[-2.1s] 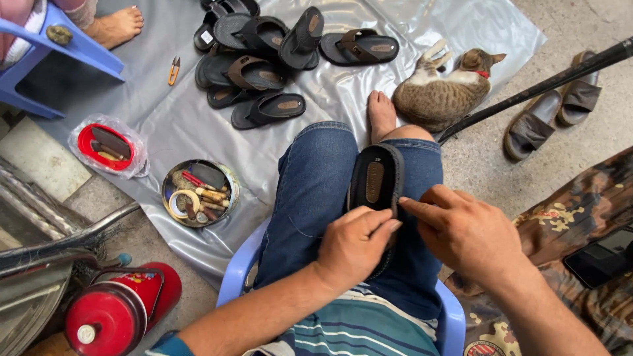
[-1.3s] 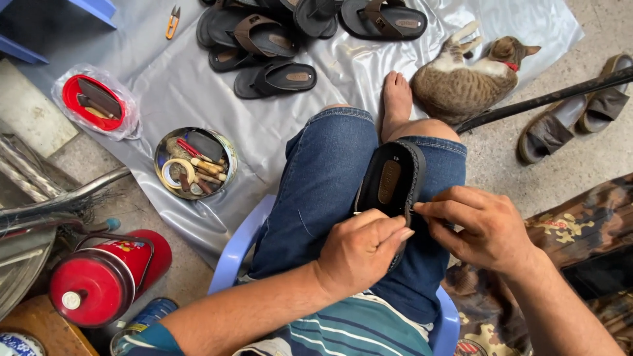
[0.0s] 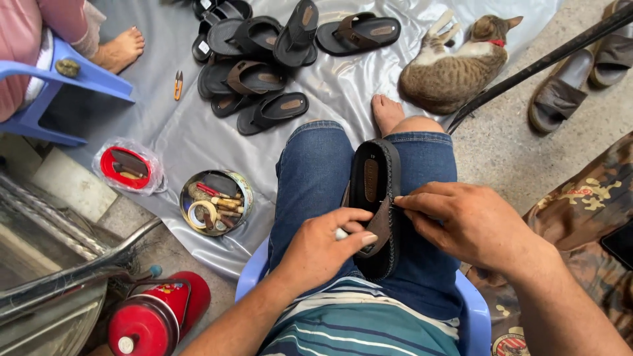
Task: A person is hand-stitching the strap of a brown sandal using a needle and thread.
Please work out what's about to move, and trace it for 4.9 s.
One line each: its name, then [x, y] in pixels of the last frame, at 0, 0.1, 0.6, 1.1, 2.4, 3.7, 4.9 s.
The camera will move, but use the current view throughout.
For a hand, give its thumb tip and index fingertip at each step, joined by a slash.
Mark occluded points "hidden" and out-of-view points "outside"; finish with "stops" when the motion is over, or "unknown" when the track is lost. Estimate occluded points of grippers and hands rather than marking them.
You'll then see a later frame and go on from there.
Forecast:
wooden-handled stitching awl: [397, 203] [400, 203] [399, 204] [399, 205] [437, 220] hidden [432, 218]
thin white sewing thread: [374, 217] [372, 214] hidden hidden [408, 205] [410, 209] [389, 212]
left hand: [371, 238]/[371, 217] [358, 224]/[362, 217] [362, 232]/[364, 232] [372, 212]/[370, 197] [395, 217]/[400, 208] [368, 228]/[375, 214] [360, 215]/[370, 197]
right hand: [410, 219]/[396, 203] [412, 219]/[399, 206] [411, 220]/[397, 206] [409, 220]/[395, 203] [410, 230]/[412, 180] [515, 165]/[521, 155] [401, 211]/[401, 212]

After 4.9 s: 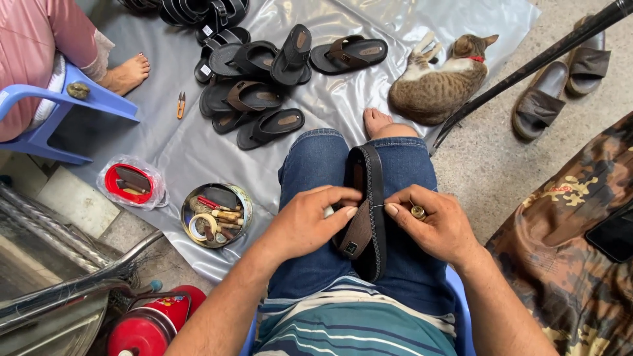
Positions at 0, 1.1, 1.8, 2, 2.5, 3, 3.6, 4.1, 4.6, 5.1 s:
wooden-handled stitching awl: [416, 210] [380, 202] [372, 202] [374, 202] [375, 201] [374, 200] [405, 191] [413, 208] [426, 201] [410, 175]
thin white sewing thread: [377, 206] hidden hidden hidden [368, 200] [363, 202] [397, 205] [382, 209] [382, 211] [344, 194]
left hand: [351, 210]/[359, 193] [361, 217]/[361, 199] [374, 216]/[375, 210] [355, 219]/[359, 210] [363, 218]/[368, 213] [358, 214]/[363, 191] [373, 214]/[382, 190] [367, 212]/[373, 207] [360, 213]/[368, 190] [272, 164]/[286, 185]
right hand: [388, 204]/[388, 206] [402, 211]/[376, 198] [387, 212]/[384, 207] [387, 213]/[377, 202] [386, 212]/[377, 197] [388, 214]/[379, 201] [429, 217]/[404, 188] [390, 206]/[395, 207] [399, 209]/[397, 214] [392, 145]/[383, 151]

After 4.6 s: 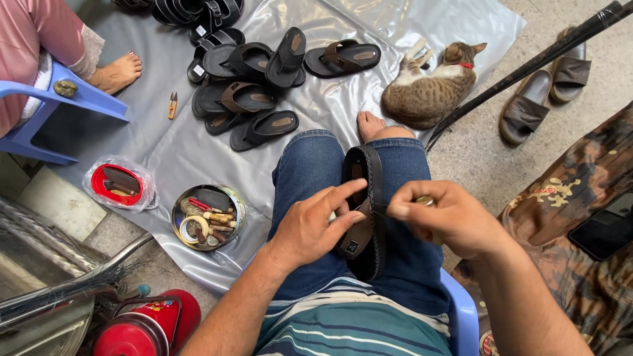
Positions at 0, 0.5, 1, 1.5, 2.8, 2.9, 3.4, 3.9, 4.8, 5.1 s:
wooden-handled stitching awl: [423, 201] [408, 175] [430, 186] [433, 191] [380, 198] [380, 198] [381, 198] [384, 199] [379, 199] [379, 197]
thin white sewing thread: [380, 211] [344, 194] [389, 193] [391, 193] hidden hidden hidden hidden hidden [354, 209]
left hand: [358, 213]/[366, 190] [273, 164]/[287, 184] [349, 213]/[353, 190] [351, 194]/[358, 190] [362, 216]/[361, 207] [363, 215]/[362, 208] [365, 215]/[365, 211] [378, 214]/[375, 205] [355, 220]/[362, 213] [340, 220]/[345, 222]
right hand: [397, 209]/[394, 214] [390, 146]/[381, 152] [425, 154]/[412, 160] [425, 164]/[416, 174] [407, 209]/[378, 196] [407, 209]/[378, 196] [407, 207]/[378, 195] [404, 205]/[383, 196] [392, 211]/[383, 198] [393, 211]/[382, 198]

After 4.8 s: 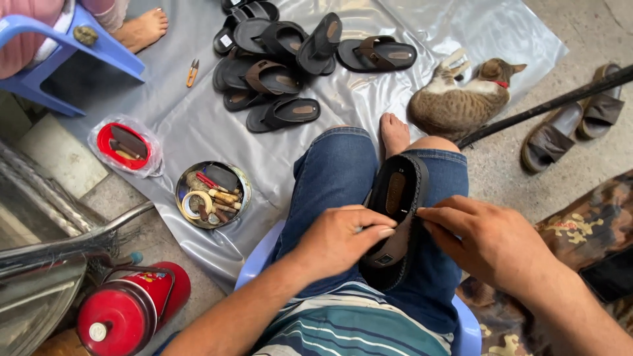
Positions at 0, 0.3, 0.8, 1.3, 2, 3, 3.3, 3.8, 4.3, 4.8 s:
wooden-handled stitching awl: [415, 213] [414, 210] [412, 207] [450, 200] [453, 220] [440, 234] [579, 231] [457, 221] stops
thin white sewing thread: hidden [392, 220] [410, 215] [426, 210] [428, 210] [410, 224] [415, 230] [411, 223] [395, 215] [409, 211]
left hand: [387, 230]/[393, 224] [376, 230]/[379, 232] [392, 215]/[390, 200] [393, 212]/[416, 194] [417, 219]/[423, 211] [403, 235]/[409, 228] [391, 229]/[402, 209] [378, 225]/[382, 232] [358, 192]/[353, 213] [388, 207]/[394, 193]
right hand: [428, 228]/[419, 212] [428, 227]/[417, 211] [423, 225]/[415, 206] [474, 232]/[448, 198] [431, 225]/[429, 193] [411, 234]/[418, 237] [609, 191]/[607, 184] [427, 210]/[425, 205] [426, 212]/[422, 207] [423, 213]/[420, 211]

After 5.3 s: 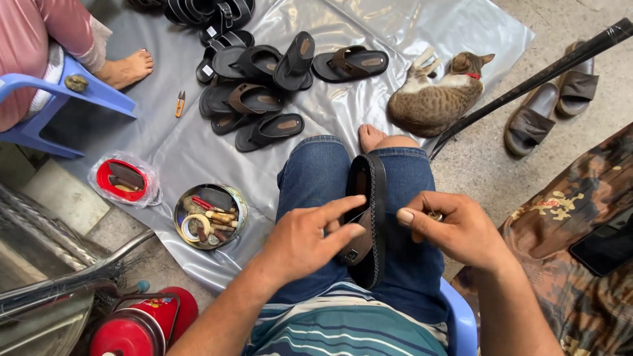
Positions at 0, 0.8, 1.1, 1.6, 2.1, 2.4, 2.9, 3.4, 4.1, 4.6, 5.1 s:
wooden-handled stitching awl: [433, 216] [385, 203] [378, 207] [383, 204] [384, 202] [384, 206] [378, 203] [384, 205] [383, 202] [421, 209] [409, 201]
thin white sewing thread: [385, 214] [351, 206] [295, 205] hidden hidden hidden hidden hidden hidden [386, 204] [356, 207]
left hand: [356, 228]/[364, 197] [334, 206]/[333, 188] [372, 220]/[363, 213] [374, 215]/[372, 215] [376, 215]/[376, 213] [376, 214]/[376, 212] [364, 215]/[369, 208] [366, 210]/[373, 204] [359, 205]/[385, 186] [358, 212]/[365, 184] [352, 221]/[355, 191]
right hand: [400, 213]/[399, 222] [410, 221]/[382, 202] [402, 218]/[377, 205] [410, 217]/[381, 202] [406, 217]/[384, 200] [401, 213]/[381, 201] [390, 212]/[387, 204] [392, 215]/[383, 205] [402, 222]/[384, 202] [398, 222]/[395, 193] [390, 207]/[388, 210]

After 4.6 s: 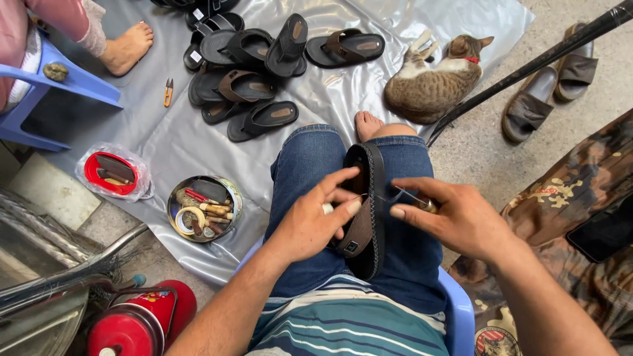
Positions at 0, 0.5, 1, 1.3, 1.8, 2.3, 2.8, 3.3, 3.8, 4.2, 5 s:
brown-strapped sandal with black sole: [362, 211] [360, 213] [363, 213] [360, 213] [360, 213] [360, 215] [362, 219] [361, 219] [362, 219] stops
wooden-handled stitching awl: [420, 202] [408, 194] [382, 200] [484, 162] [406, 219] [417, 200] [418, 205] [420, 201] [412, 208] [418, 233] [420, 230]
thin white sewing thread: [385, 198] [354, 201] [361, 202] [362, 197] [363, 198] [369, 202] [375, 204] [375, 203] [374, 205] [384, 222] [379, 223]
left hand: [355, 206]/[362, 176] [350, 216]/[352, 184] [355, 203]/[360, 183] [347, 203]/[358, 195] [346, 205]/[354, 211] [308, 190]/[302, 220] [360, 206]/[360, 195] [351, 202]/[365, 194] [368, 238]/[362, 203] [371, 252]/[372, 211] [355, 217]/[359, 214]
right hand: [397, 216]/[393, 186] [389, 201]/[387, 204] [365, 208]/[364, 198] [461, 165]/[474, 160] [385, 218]/[385, 214] [391, 201]/[392, 203] [390, 207]/[388, 204] [390, 201]/[390, 198] [386, 210]/[387, 203] [394, 227]/[396, 224] [396, 235]/[389, 222]

